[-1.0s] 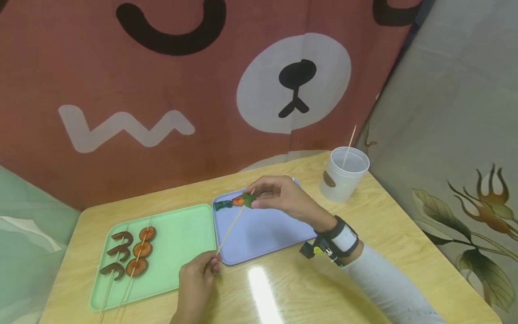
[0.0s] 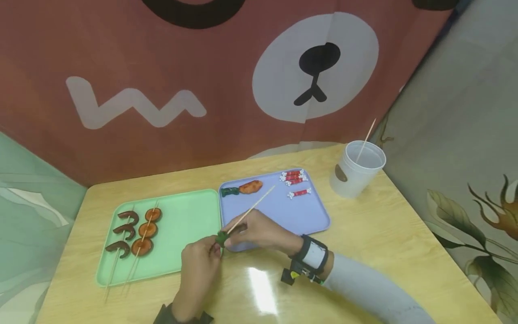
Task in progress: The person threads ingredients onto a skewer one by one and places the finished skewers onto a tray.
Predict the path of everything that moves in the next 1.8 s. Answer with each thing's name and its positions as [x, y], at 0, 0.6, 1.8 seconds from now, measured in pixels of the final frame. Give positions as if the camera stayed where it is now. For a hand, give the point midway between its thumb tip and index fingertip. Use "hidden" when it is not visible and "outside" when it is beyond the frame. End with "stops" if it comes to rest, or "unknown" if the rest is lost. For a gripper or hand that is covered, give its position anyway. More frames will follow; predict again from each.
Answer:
wooden skewer: [244, 215] [221, 204] [237, 210]
short green pepper piece: [222, 238] [209, 237] [224, 240]
orange chicken wing: [251, 186] [245, 190] [262, 154]
left hand: [222, 246] [211, 246] [223, 251]

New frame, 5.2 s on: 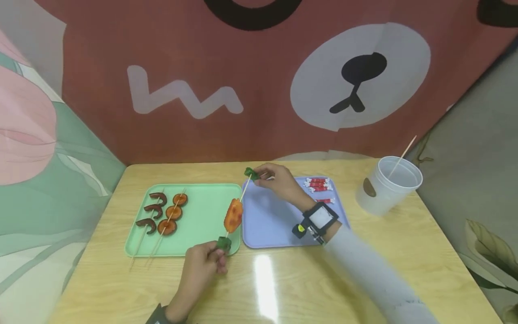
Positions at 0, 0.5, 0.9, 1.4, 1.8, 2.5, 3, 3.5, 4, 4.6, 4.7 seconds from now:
wooden skewer: [235, 214] [237, 212] [237, 215] [238, 214] [238, 215] [242, 217] [232, 217] [190, 224] [185, 225] stops
short green pepper piece: [224, 243] [226, 241] [226, 243] [227, 243] [226, 244] [232, 243] [223, 240] [186, 235] [180, 236] stops
orange chicken wing: [234, 216] [236, 214] [237, 216] [237, 216] [237, 217] [241, 217] [234, 213] [194, 212] [189, 215] stops
long green pepper piece: [252, 174] [255, 169] [257, 171] [257, 170] [257, 174] [257, 180] [244, 192] [201, 197] [198, 199] stops
left hand: [226, 254] [227, 253] [228, 254] [229, 254] [229, 255] [232, 252] [225, 249] [189, 247] [183, 247] [169, 248] [168, 248]
right hand: [256, 178] [260, 174] [262, 175] [261, 176] [261, 178] [260, 183] [247, 194] [272, 186] [316, 183] [411, 145] [410, 145]

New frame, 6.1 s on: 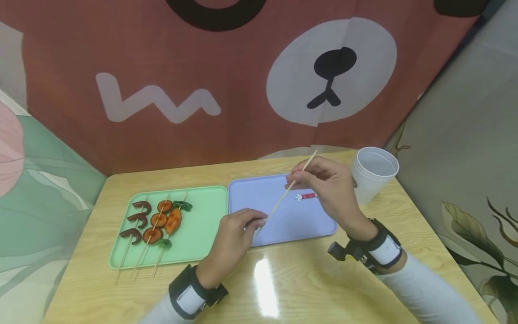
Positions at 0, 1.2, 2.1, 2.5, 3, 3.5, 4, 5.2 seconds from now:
wooden skewer: hidden [268, 210] [271, 211] [271, 212] [269, 195] [252, 194] [248, 205] [261, 214]
red and white crab stick: [307, 196] [296, 178] [301, 169] [297, 178] [262, 198] [245, 209] [241, 221] [250, 227]
red and white crab stick: hidden hidden hidden hidden [305, 183] [305, 183] [300, 182] [290, 176]

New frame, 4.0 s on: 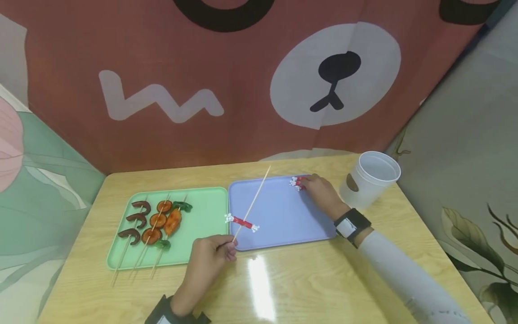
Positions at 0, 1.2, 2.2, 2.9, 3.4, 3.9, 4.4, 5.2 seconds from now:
wooden skewer: [250, 207] [263, 215] [260, 219] [255, 211] [243, 210] [241, 216] [244, 218] [257, 220]
red and white crab stick: [242, 222] [251, 229] [249, 231] [247, 225] [235, 226] [232, 234] [235, 234] [244, 236]
red and white crab stick: [301, 184] [293, 178] [284, 186] [255, 208] [243, 213] [240, 220] [243, 221] [255, 225]
red and white crab stick: [303, 182] [303, 182] [303, 182] [303, 182] [303, 182] [299, 182] [300, 183] [284, 182]
left hand: [238, 244] [244, 249] [240, 251] [240, 247] [231, 248] [227, 256] [229, 256] [233, 256]
right hand: [306, 187] [293, 178] [283, 188] [256, 208] [277, 194] [303, 183] [301, 183] [283, 183]

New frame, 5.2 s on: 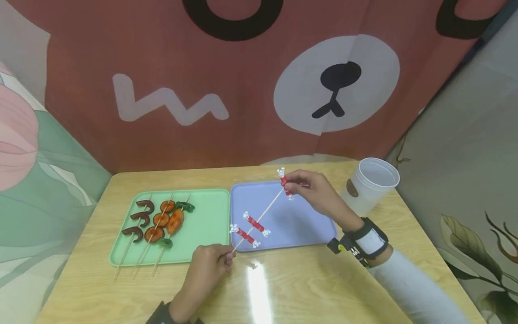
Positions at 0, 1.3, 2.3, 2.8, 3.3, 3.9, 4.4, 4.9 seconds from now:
wooden skewer: [258, 221] [255, 221] [254, 221] [257, 215] [252, 219] [245, 215] [244, 222] [246, 220]
red and white crab stick: [245, 236] [245, 235] [244, 231] [246, 229] [242, 231] [235, 229] [232, 237] [234, 235]
red and white crab stick: [257, 225] [256, 223] [255, 219] [256, 217] [252, 219] [245, 218] [244, 226] [245, 224]
red and white crab stick: [286, 184] [274, 189] [273, 192] [265, 197] [262, 201] [251, 206] [251, 213] [251, 211]
left hand: [234, 255] [237, 252] [235, 249] [237, 245] [234, 247] [227, 247] [223, 256] [226, 254]
right hand: [285, 185] [272, 191] [266, 198] [264, 199] [258, 203] [286, 180] [305, 183] [305, 183]

